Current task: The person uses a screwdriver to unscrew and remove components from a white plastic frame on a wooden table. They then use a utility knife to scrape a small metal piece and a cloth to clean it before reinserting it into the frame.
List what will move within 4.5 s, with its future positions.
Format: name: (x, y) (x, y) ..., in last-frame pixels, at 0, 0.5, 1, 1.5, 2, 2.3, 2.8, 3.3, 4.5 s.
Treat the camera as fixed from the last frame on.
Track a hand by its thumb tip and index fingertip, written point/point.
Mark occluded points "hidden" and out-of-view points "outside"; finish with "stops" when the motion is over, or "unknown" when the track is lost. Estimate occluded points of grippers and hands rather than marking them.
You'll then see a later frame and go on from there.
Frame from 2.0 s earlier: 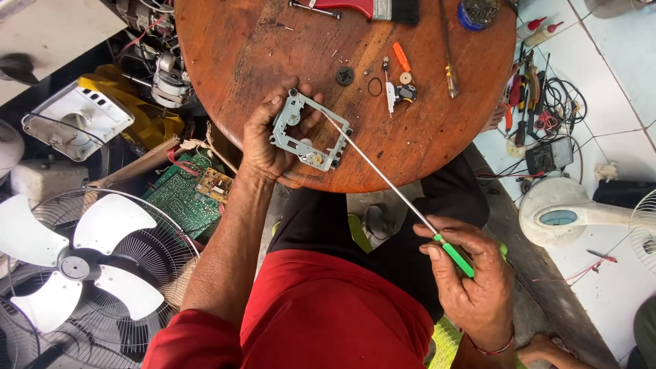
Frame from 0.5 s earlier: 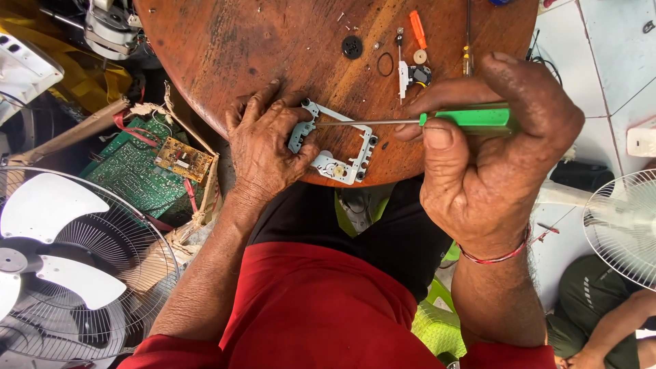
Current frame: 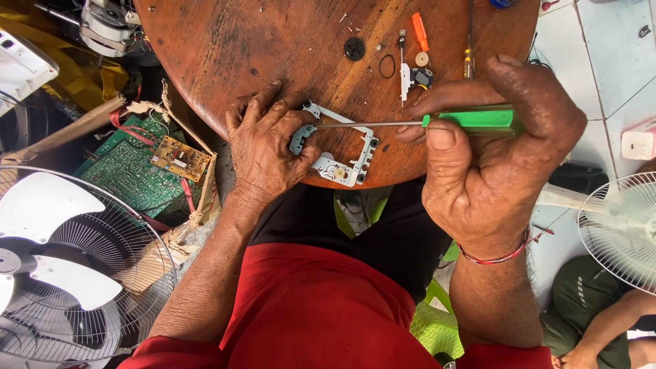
white rectangular mechanism frame: (333, 145) (334, 144) (334, 144) (334, 144) (333, 144) (333, 145) (333, 143) (335, 140) (333, 172)
long green-handled screwdriver: (415, 123) (417, 122) (417, 118) (426, 111) (405, 111) (409, 108) (393, 92) (341, 52) hidden
right hand: (443, 121)/(492, 73) (445, 121)/(494, 71) (446, 113)/(502, 64) (455, 98)/(510, 60) (458, 103)/(468, 40) (456, 89)/(467, 59) (476, 61)/outside (520, 38)/(460, 49) (331, 97)/(416, 86)

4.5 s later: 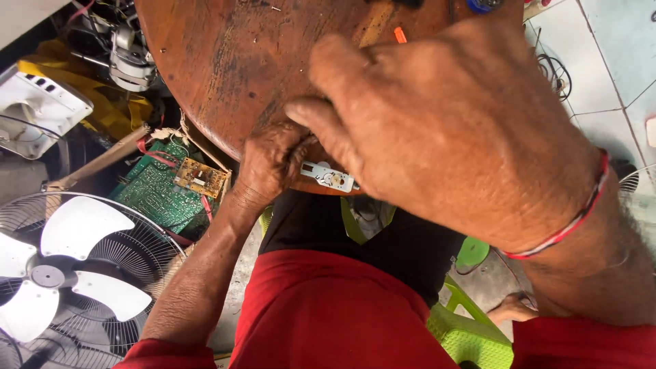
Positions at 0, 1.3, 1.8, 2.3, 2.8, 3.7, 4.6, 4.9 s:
white rectangular mechanism frame: (328, 174) (321, 174) (327, 162) (330, 152) (330, 152) (351, 145) stops
long green-handled screwdriver: hidden hidden hidden (419, 112) (502, 93) (489, 186) (411, 126) (408, 125)
left hand: (310, 136)/(309, 135) (310, 129)/(309, 132) (307, 136)/(309, 135) (307, 131)/(308, 129) (320, 79)/(315, 86) (342, 160)/(316, 120) (328, 153)/(324, 128) (328, 153)/(323, 127)
right hand: (297, 105)/(365, 90) (352, 103)/(355, 95) (361, 121)/(346, 105) (466, 102)/(482, 61) (541, 78)/(621, 75) (542, 189)/(607, 189) (430, 103)/(456, 68) (428, 102)/(454, 70)

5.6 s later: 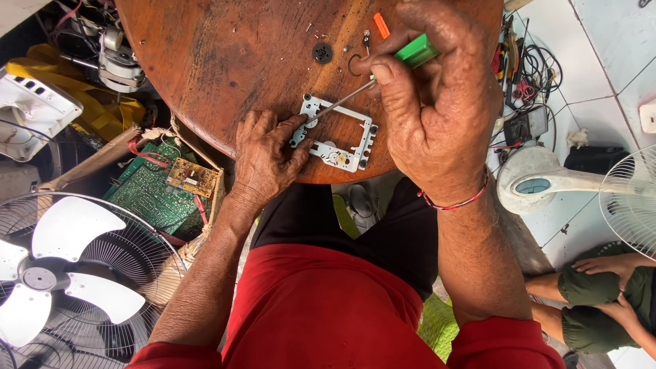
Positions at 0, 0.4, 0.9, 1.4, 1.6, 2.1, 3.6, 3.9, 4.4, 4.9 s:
white rectangular mechanism frame: (333, 133) (334, 133) (334, 133) (334, 132) (334, 132) (334, 132) (306, 140) (319, 148) (334, 152) (336, 154)
long green-handled screwdriver: (369, 83) (383, 75) (385, 77) (375, 79) (375, 79) (374, 79) hidden hidden hidden hidden
left hand: (309, 142)/(304, 116) (308, 142)/(296, 107) (310, 141)/(302, 116) (310, 141)/(301, 115) (310, 141)/(301, 115) (310, 141)/(301, 115) (314, 124)/(315, 121) (295, 122)/(307, 123) (314, 118)/(305, 127) (315, 118)/(304, 123)
right hand: (386, 56)/(411, 15) (407, 38)/(432, 7) (409, 47)/(434, 11) (399, 50)/(420, 8) (399, 48)/(419, 8) (397, 51)/(417, 7) (285, 14)/(258, 33) (265, 21)/(232, 51) (277, 64)/(326, 35) (330, 85)/(331, 94)

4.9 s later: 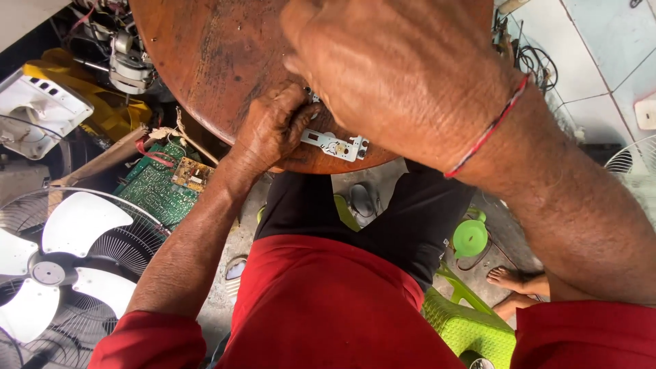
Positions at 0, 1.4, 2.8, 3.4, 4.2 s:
white rectangular mechanism frame: (333, 139) (330, 145) (331, 137) (323, 149) hidden
left hand: (313, 106)/(303, 110) (299, 107)/(306, 112) (293, 107)/(293, 116) (284, 119)/(284, 129) (290, 118)/(286, 133)
right hand: (325, 60)/(325, 67) (322, 92)/(296, 78) (243, 29)/(219, 68) (237, 40)/(224, 63) (295, 68)/(302, 60)

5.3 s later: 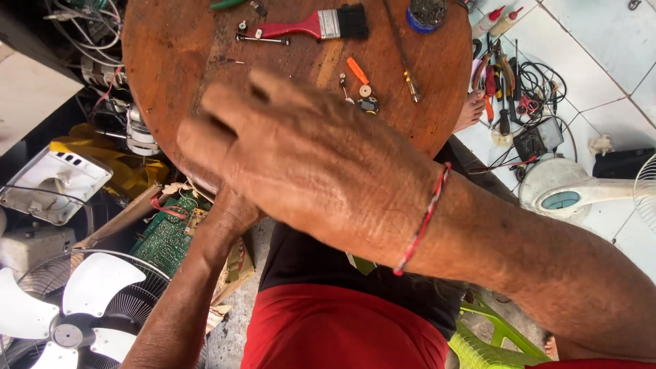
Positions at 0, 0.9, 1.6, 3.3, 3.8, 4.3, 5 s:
white rectangular mechanism frame: hidden (292, 179) (322, 172) (312, 170) stops
long green-handled screwdriver: hidden hidden (466, 171) (384, 91) stops
left hand: (281, 167)/(270, 179) (278, 172)/(281, 167) (288, 159)/(280, 169) unknown
right hand: (255, 148)/(216, 137) (302, 152)/(256, 136) (521, 170)/(556, 160) (424, 167)/(430, 142) (427, 175)/(441, 146) (464, 212)/(473, 204) (464, 215)/(473, 206)

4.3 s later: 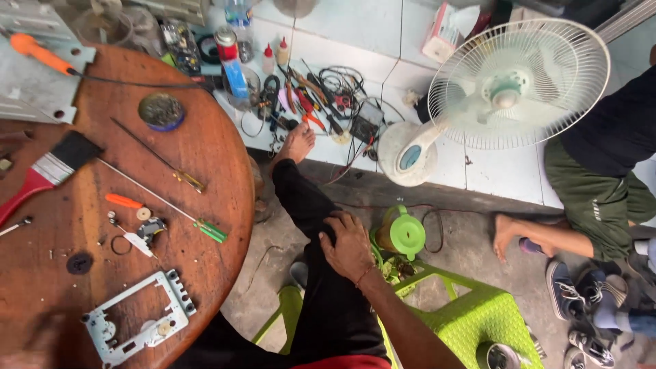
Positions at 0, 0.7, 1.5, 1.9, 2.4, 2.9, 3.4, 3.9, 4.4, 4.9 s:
white rectangular mechanism frame: (138, 319) (123, 317) outside outside outside (63, 318) (82, 308) stops
small orange-handled screwdriver: (124, 201) (124, 201) (124, 201) (124, 201) (124, 201) (124, 201) (124, 201) (111, 207) (91, 217) (222, 287)
left hand: outside/(101, 320) outside/(65, 319) outside outside outside (93, 361)/(25, 353) (114, 338)/(18, 334) (123, 344)/(29, 325) (37, 365)/(28, 346) (161, 314)/(175, 299)
right hand: (320, 234)/(325, 221) (325, 234)/(326, 222) (332, 235)/(332, 220) (331, 235)/(332, 220) (330, 234)/(332, 220) (330, 235)/(329, 223) (314, 238)/(318, 225) (107, 201)/(111, 188) (94, 212)/(102, 201) (253, 290)/(254, 278)

